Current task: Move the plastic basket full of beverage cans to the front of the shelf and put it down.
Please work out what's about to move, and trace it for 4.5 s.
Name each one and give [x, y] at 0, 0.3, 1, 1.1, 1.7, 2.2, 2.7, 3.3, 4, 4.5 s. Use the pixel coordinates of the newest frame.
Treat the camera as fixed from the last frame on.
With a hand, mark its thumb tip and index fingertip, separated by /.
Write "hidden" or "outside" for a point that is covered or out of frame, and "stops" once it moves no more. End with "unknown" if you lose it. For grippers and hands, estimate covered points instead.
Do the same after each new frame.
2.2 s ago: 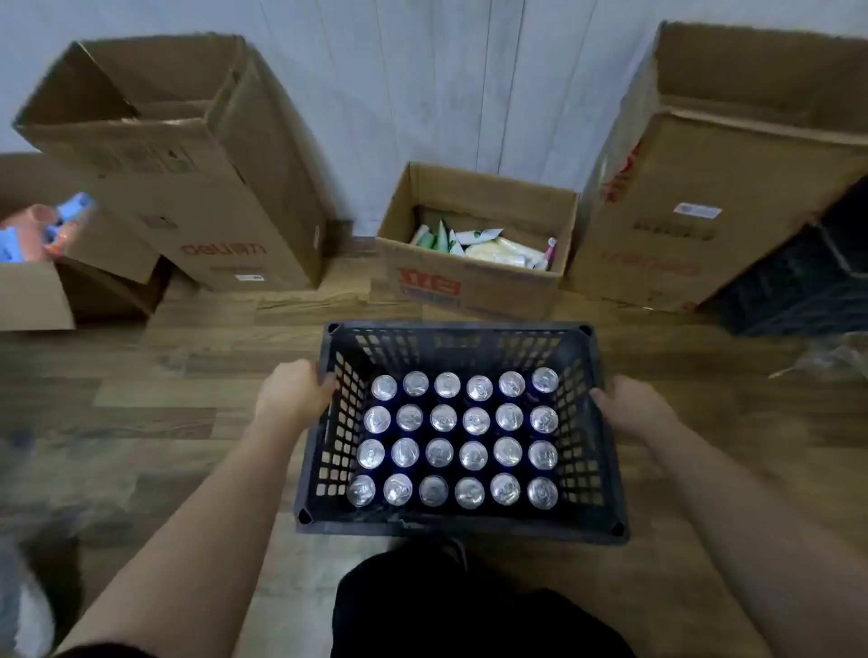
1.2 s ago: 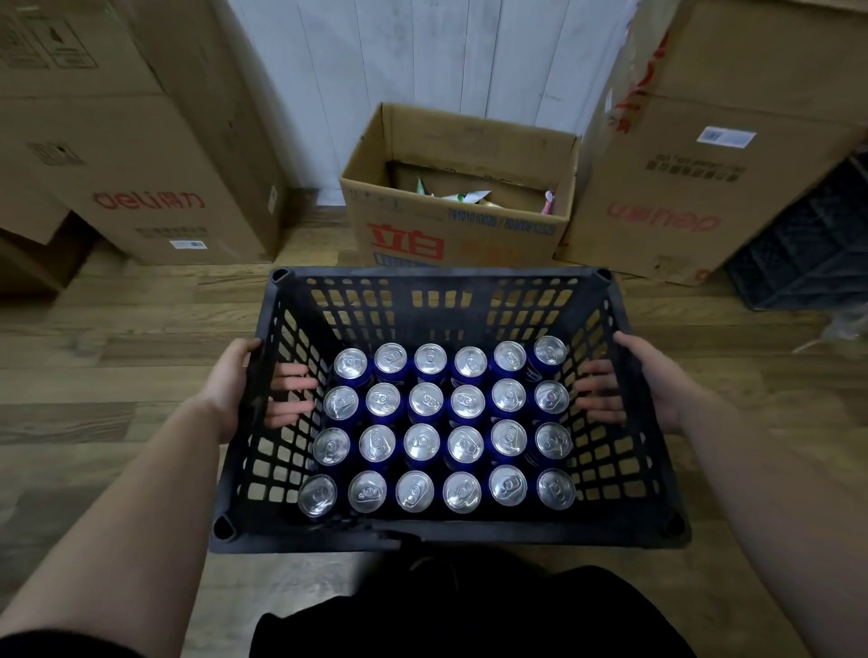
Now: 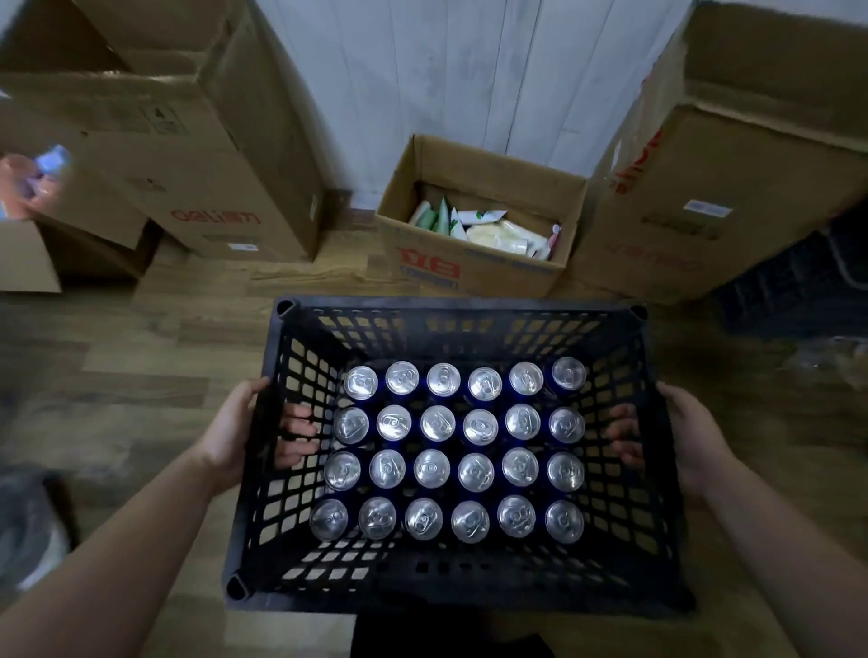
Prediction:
black plastic basket: [458, 454] [466, 480] hidden hidden hidden hidden hidden hidden hidden hidden
left hand: [274, 380]/[315, 419] outside/[136, 467] unknown
right hand: [654, 384]/[611, 420] [793, 280]/[717, 355] unknown

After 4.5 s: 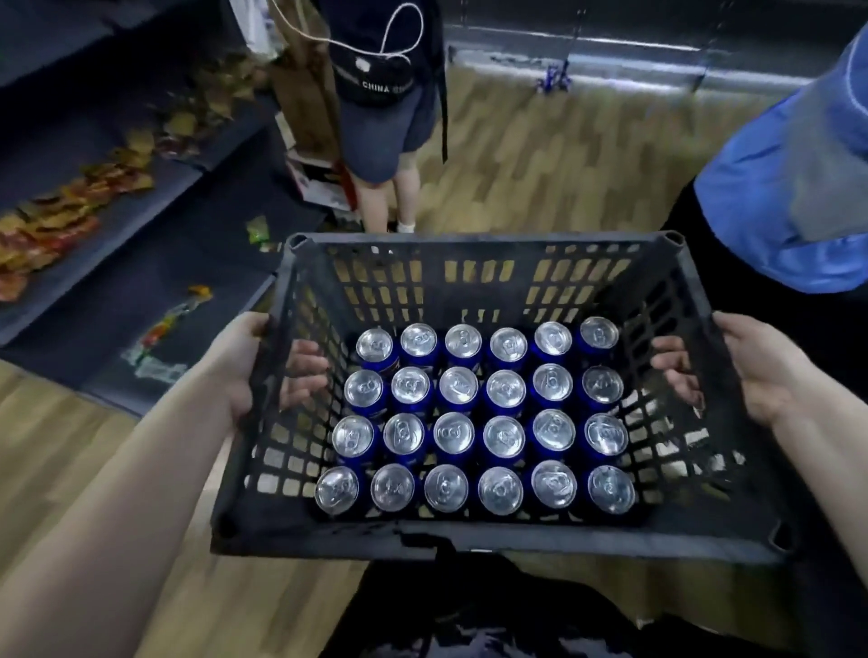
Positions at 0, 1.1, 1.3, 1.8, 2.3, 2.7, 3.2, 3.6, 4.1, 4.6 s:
black plastic basket: [494, 399] [551, 76] [565, 55] outside outside outside outside outside [652, 10] [635, 52]
left hand: [279, 325]/[317, 357] [463, 33]/[475, 59] [485, 17]/[497, 41] outside outside outside outside outside outside/[617, 8] [601, 37]/[604, 50]
right hand: [707, 319]/[657, 353] [671, 60]/[637, 78] [680, 36]/[648, 55] outside/[668, 1] outside outside outside outside [702, 2]/[687, 11] [679, 44]/[665, 55]

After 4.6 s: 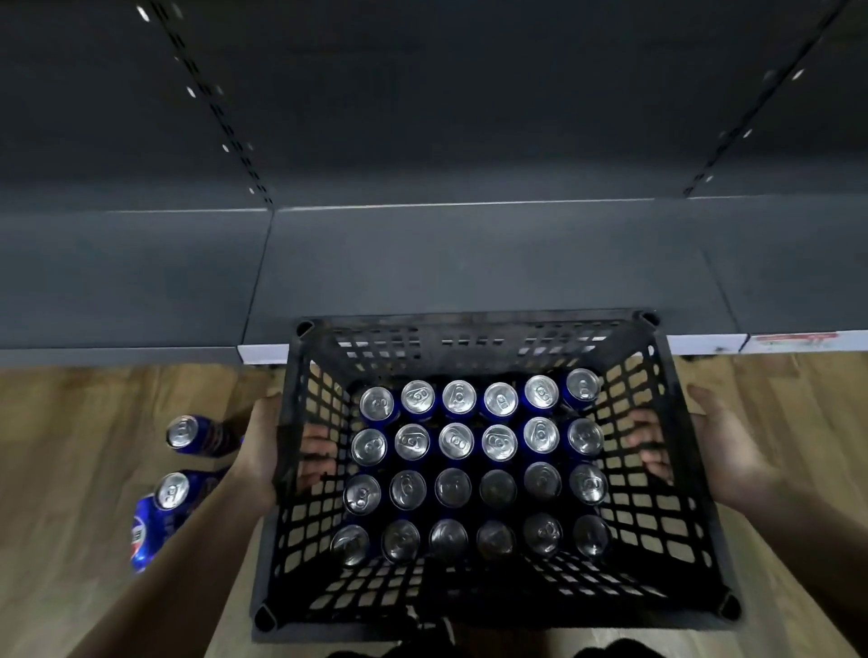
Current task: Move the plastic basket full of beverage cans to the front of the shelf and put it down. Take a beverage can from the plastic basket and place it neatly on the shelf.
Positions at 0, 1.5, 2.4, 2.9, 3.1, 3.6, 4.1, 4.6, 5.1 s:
left hand: [289, 399]/[333, 437] [276, 397]/[292, 436] [502, 406]/[490, 376] [497, 405]/[483, 377] [490, 409]/[476, 381] [489, 397]/[478, 367] [549, 190]/[516, 129] unknown
right hand: [682, 386]/[625, 423] [706, 368]/[670, 397] [591, 405]/[581, 373] [577, 411]/[581, 375] [573, 412]/[580, 375] [580, 405]/[595, 365] [858, 197]/[818, 65] unknown

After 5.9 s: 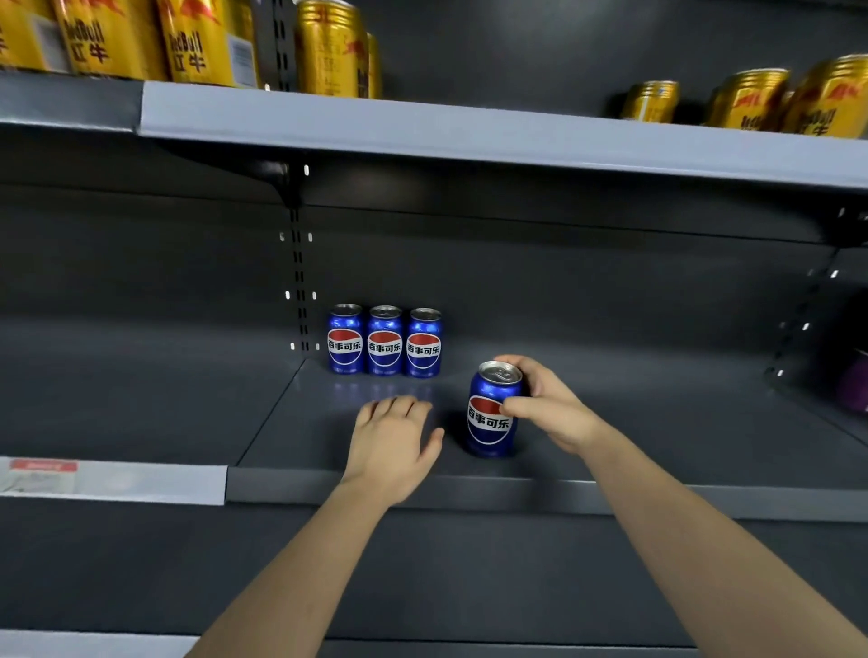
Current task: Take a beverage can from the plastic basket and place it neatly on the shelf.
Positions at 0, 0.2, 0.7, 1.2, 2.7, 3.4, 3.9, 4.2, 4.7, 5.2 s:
blue Pepsi can: [492, 408] [495, 407] [489, 381] [471, 353] [463, 344] stops
left hand: [438, 426]/[430, 398] [441, 432]/[428, 414] [444, 441]/[424, 430] [442, 440]/[424, 427] [468, 512]/[461, 468] outside outside outside outside outside
right hand: [505, 413]/[490, 373] [477, 423]/[494, 361] [475, 396]/[507, 356] [465, 374]/[491, 341] [568, 498]/[560, 485] outside outside outside outside outside

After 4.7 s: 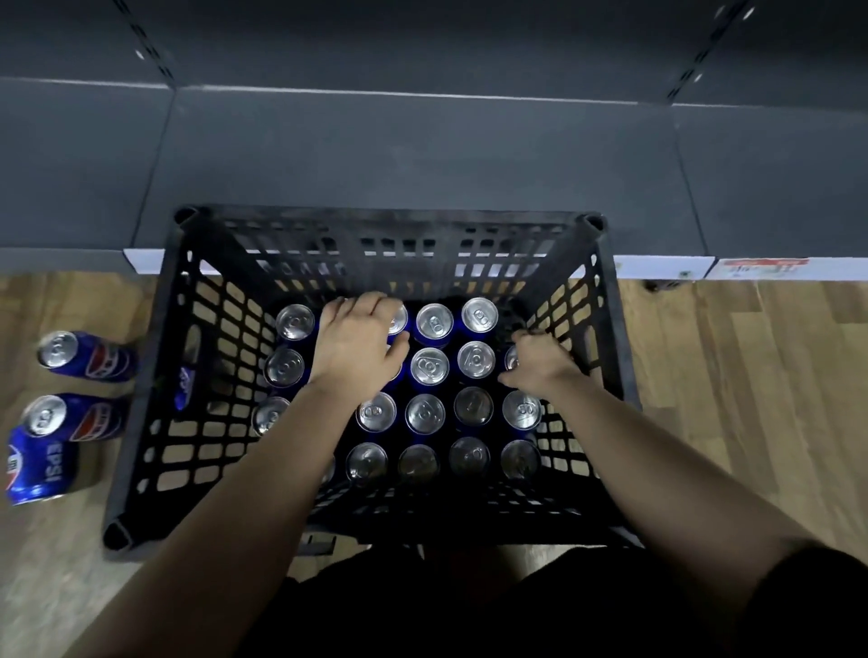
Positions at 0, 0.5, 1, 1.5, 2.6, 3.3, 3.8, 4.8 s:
blue Pepsi can: [517, 360] [519, 359] [514, 343] [625, 195] hidden hidden hidden hidden
left hand: [400, 337]/[394, 312] [402, 344]/[396, 323] [399, 338]/[397, 316] [387, 147]/[382, 90] unknown
right hand: [502, 380]/[517, 351] [510, 383]/[520, 347] [499, 370]/[520, 321] [599, 266]/[637, 146] unknown

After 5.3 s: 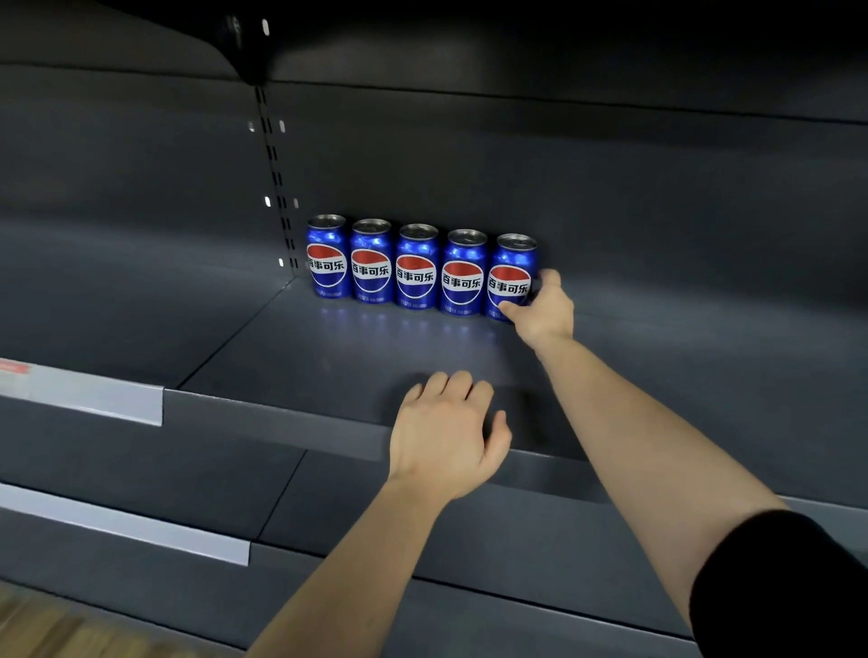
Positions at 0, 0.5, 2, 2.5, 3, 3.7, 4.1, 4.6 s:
left hand: [495, 413]/[475, 411] [493, 413]/[474, 415] outside outside outside outside outside outside/[512, 628]
right hand: [505, 305]/[537, 275] [548, 333]/[547, 325] outside outside outside outside outside outside

